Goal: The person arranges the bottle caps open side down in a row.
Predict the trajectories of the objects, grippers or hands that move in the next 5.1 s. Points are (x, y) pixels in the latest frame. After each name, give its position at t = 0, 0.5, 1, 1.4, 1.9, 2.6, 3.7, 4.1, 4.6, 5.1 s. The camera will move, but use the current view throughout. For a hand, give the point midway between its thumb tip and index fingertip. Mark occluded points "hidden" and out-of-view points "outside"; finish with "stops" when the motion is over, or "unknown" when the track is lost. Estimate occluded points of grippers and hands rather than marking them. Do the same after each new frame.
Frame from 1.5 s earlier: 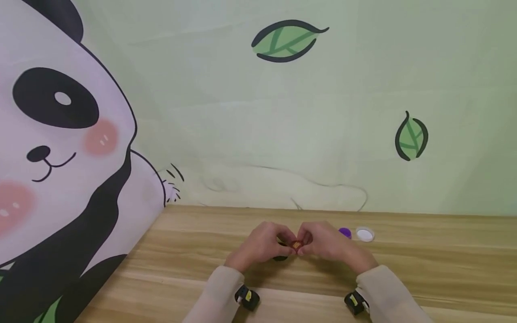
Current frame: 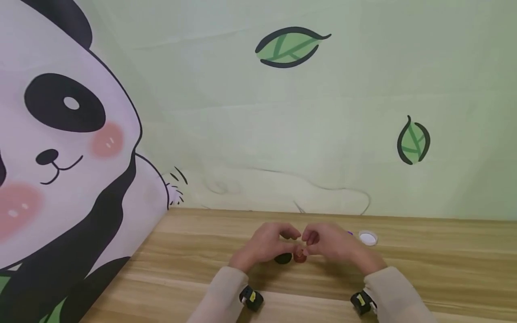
small white cap with gray logo: hidden (315, 237) (315, 237) (314, 238) (314, 239) (313, 232) (312, 234) (312, 237) (312, 242) (313, 248)
left hand: (295, 236) (305, 226) (304, 231) (305, 234) (304, 234) (305, 228) (305, 231) (305, 234) (304, 239) (304, 244)
right hand: (297, 242) (306, 229) (307, 231) (307, 233) (307, 233) (307, 230) (306, 229) (306, 234) (306, 239) (308, 245)

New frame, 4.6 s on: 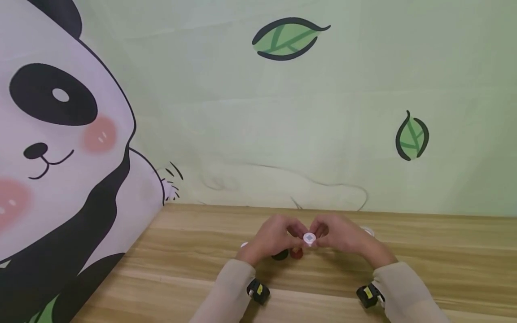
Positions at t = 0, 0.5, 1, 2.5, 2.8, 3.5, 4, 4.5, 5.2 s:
small white cap with gray logo: (309, 239) (310, 244) (310, 247) (312, 252) stops
left hand: (301, 235) (301, 240) (302, 242) (306, 224) (312, 218) (319, 221) (319, 223) stops
right hand: (303, 235) (305, 241) (305, 243) (309, 227) (315, 219) (322, 220) (323, 224) stops

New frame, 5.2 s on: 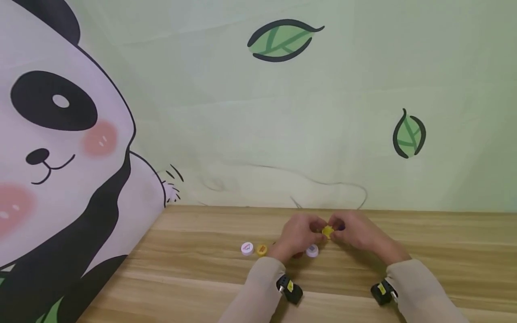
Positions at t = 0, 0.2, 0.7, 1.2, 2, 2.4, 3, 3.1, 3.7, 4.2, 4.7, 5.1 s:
yellow bottle cap: (327, 231) (326, 231) (328, 229) (329, 228) (330, 233) (329, 240) (328, 244) (328, 245) (327, 247) (329, 249) stops
left hand: (318, 226) (318, 225) (319, 226) (319, 223) (320, 227) (321, 235) (318, 238) (319, 240) (318, 242) (319, 243) (320, 244) (322, 231)
right hand: (321, 227) (321, 224) (323, 224) (323, 224) (322, 229) (323, 236) (322, 240) (322, 241) (320, 243) (323, 244) (324, 245) (326, 231)

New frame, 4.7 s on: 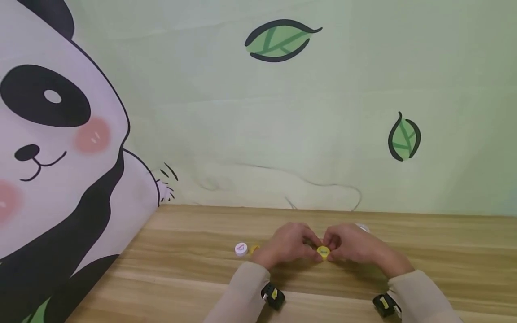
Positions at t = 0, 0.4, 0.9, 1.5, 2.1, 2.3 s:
left hand: (314, 245) (316, 232) (323, 221) (324, 222) (325, 228) (326, 229)
right hand: (318, 246) (320, 232) (325, 222) (330, 226) (328, 232) (328, 231)

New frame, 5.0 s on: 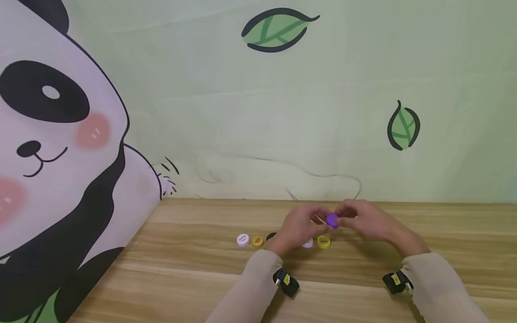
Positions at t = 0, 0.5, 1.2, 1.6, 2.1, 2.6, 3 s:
purple bottle cap: (332, 221) (335, 223) (340, 235) (340, 238) stops
left hand: (324, 218) (326, 221) (328, 231) (329, 233) (329, 232) (339, 214) (344, 214)
right hand: (325, 215) (326, 222) (332, 232) (333, 234) (335, 231) (347, 208) (353, 212)

